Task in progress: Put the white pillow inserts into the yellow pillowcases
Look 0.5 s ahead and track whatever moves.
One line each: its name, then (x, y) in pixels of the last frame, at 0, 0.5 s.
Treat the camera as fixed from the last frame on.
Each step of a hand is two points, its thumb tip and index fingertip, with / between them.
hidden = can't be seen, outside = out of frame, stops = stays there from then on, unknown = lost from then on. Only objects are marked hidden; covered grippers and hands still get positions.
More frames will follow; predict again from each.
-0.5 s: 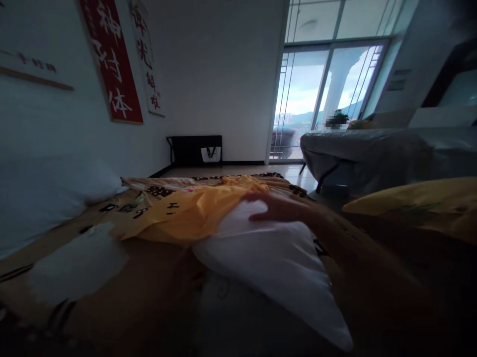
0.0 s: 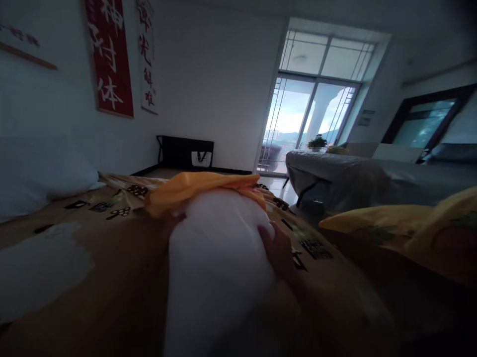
yellow pillowcase: (193, 207) (211, 195)
right hand: (257, 229)/(256, 230) (232, 206)/(235, 208)

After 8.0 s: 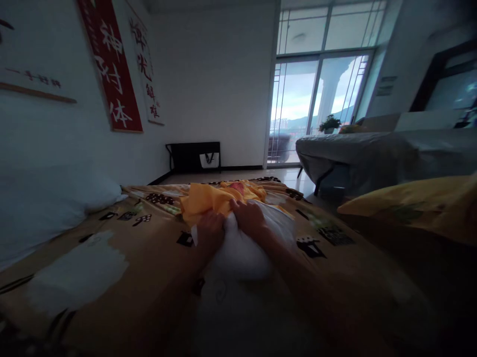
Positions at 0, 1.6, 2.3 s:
white pillow insert: (246, 246) (256, 235) (259, 244)
yellow pillowcase: (215, 200) hidden (220, 213)
right hand: (238, 209)/(233, 204) (244, 213)/(252, 202) (260, 233)/(263, 206)

